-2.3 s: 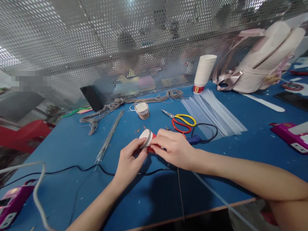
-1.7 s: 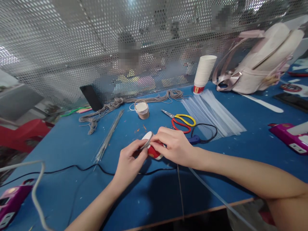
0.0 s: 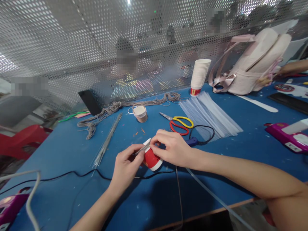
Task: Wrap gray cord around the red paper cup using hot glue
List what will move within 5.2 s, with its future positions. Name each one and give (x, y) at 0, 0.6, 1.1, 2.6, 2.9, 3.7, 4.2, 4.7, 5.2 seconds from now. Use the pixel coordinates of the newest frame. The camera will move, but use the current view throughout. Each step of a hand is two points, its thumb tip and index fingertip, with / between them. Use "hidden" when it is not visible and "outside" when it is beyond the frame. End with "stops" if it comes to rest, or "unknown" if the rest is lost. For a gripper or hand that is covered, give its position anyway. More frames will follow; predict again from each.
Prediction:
red paper cup: (152, 157) (152, 157) (152, 156) (149, 146) (150, 152) (147, 143) stops
blue hot glue gun: (192, 142) (192, 142) (192, 142) (192, 142) (192, 142) (174, 144) (173, 140) (175, 144) (173, 152)
gray cord strand: (177, 175) (177, 175) (176, 171) (175, 176) (175, 177) (163, 173) (164, 173) (159, 171) (159, 172)
left hand: (144, 151)/(148, 151) (144, 151)/(147, 151) (144, 152)/(147, 153) (146, 152)/(151, 151) (146, 151)/(150, 152) (141, 145)/(142, 145) (141, 146)/(143, 145) (144, 148)/(146, 146) (146, 150)/(148, 148)
right hand: (153, 145)/(152, 148) (153, 145)/(153, 148) (151, 145)/(153, 145) (151, 148)/(148, 145) (152, 149)/(146, 145) (182, 147)/(174, 143) (183, 145)/(172, 134) (177, 158)/(168, 148) (172, 161)/(174, 162)

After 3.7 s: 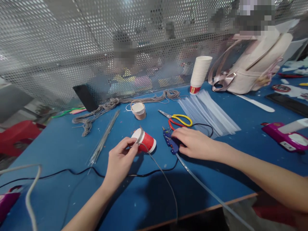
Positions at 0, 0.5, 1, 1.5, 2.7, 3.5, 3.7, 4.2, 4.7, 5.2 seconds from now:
red paper cup: (145, 141) (146, 141) (147, 142) (147, 141) (150, 141) (151, 141) (150, 142) (151, 145) stops
blue hot glue gun: (172, 142) (172, 138) (174, 143) (172, 151) (171, 156) (170, 160) (173, 153) (175, 150) (175, 151) (177, 148)
left hand: (139, 143)/(140, 143) (139, 144)/(142, 143) (143, 146)/(144, 144) (145, 147)/(147, 146) (146, 148)/(149, 145) stops
right hand: (180, 145)/(172, 141) (181, 143)/(170, 132) (176, 156)/(167, 146) (170, 160)/(173, 160) (170, 163)/(173, 163) (170, 166)/(172, 164) (171, 159)/(175, 160) (172, 157)/(179, 159) (173, 158)/(180, 160) (174, 155)/(182, 158)

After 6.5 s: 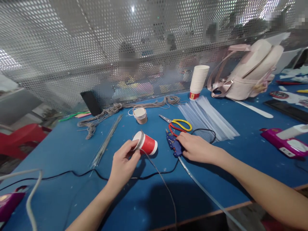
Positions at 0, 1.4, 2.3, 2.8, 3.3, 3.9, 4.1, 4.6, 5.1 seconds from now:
red paper cup: (146, 144) (149, 150) (150, 153) (150, 154) (150, 154) (150, 155) stops
blue hot glue gun: (175, 144) (189, 145) stops
gray cord strand: (158, 171) (167, 176) (166, 174) (165, 175) stops
left hand: (139, 149)/(143, 145) (145, 151)/(149, 148) (144, 152)/(148, 149) (144, 151)/(148, 150) (143, 153)/(148, 151) (141, 151)/(145, 153) (140, 150)/(144, 152) (134, 148)/(146, 153) (132, 150)/(146, 156)
right hand: (186, 149)/(180, 146) (149, 145)/(146, 147) (151, 145)/(150, 148) (151, 146)/(150, 148) (151, 147)/(152, 147) (152, 147)/(151, 148) (152, 148)/(152, 147) (151, 149)/(152, 147) (151, 151)/(152, 148)

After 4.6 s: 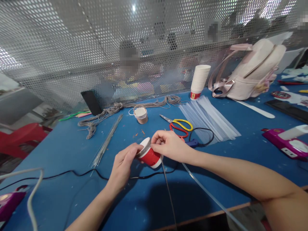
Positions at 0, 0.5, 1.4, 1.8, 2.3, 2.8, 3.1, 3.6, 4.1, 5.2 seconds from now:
red paper cup: (150, 155) (149, 156) (149, 155) (149, 153) (151, 148) (148, 143) (148, 142) stops
gray cord strand: (165, 175) (164, 176) (166, 177) (165, 170) (168, 166) (163, 165) (164, 165) (164, 172) stops
left hand: (136, 148)/(147, 153) (133, 150)/(147, 156) (129, 140)/(142, 144) (126, 137)/(136, 139) (130, 137)/(131, 150) (136, 142)/(139, 141) (134, 140)/(137, 141) (133, 141)/(133, 138) (132, 137)/(129, 150) (129, 139)/(132, 135)
right hand: (152, 149)/(153, 147) (152, 151)/(153, 148) (152, 149)/(156, 144) (151, 148)/(156, 143) (157, 142)/(163, 137) (159, 145)/(157, 142) (155, 138)/(157, 143) (155, 133)/(153, 136) (184, 124)/(188, 133) (187, 122)/(182, 123)

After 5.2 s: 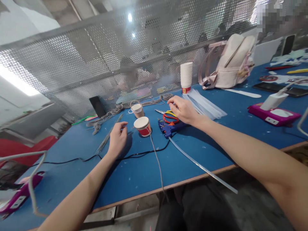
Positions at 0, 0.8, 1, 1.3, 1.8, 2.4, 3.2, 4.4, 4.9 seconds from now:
red paper cup: (142, 126) (143, 125) (145, 124) (146, 123) (147, 125) (149, 129) (149, 134) stops
gray cord strand: (156, 156) (154, 154) (159, 153) (164, 151) (163, 151) (163, 150) (168, 155) stops
left hand: (125, 127)/(128, 124) (139, 127)/(141, 128) (140, 126)/(142, 128) (142, 126)/(144, 128) (143, 128)/(144, 128) (144, 130)/(147, 129) (145, 130)/(147, 132) (144, 131)/(145, 136) (146, 131)/(146, 136)
right hand: (170, 105)/(168, 107) (145, 134)/(149, 130) (144, 133)/(147, 130) (148, 125)/(147, 127) (149, 128)/(145, 129) (150, 123)/(148, 125) (150, 130)/(149, 131) stops

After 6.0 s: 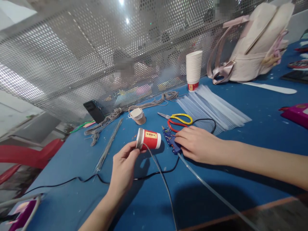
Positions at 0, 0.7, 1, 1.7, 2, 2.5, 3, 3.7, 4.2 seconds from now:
red paper cup: (149, 139) (148, 139) (148, 141) (150, 141) (151, 141) (152, 142) (155, 144) stops
blue hot glue gun: (173, 142) (174, 141) (174, 130) (176, 150) (176, 152) (174, 155) (174, 157) (174, 159) (173, 161)
gray cord strand: (158, 166) (158, 167) (156, 167) (158, 166) (158, 168) (160, 170) (161, 170) stops
left hand: (139, 149)/(144, 143) (142, 147)/(142, 141) (140, 147)/(137, 135) (143, 156)/(151, 147) (145, 157)/(153, 154) (145, 156)/(149, 156) (145, 155)/(143, 150) stops
right hand: (180, 148)/(178, 145) (184, 141)/(175, 138) (181, 137)/(171, 125) (174, 160)/(176, 159) (175, 160)/(177, 161) (172, 163)/(176, 164) (173, 166)/(177, 167) (174, 168)/(176, 167) (175, 168)/(176, 169)

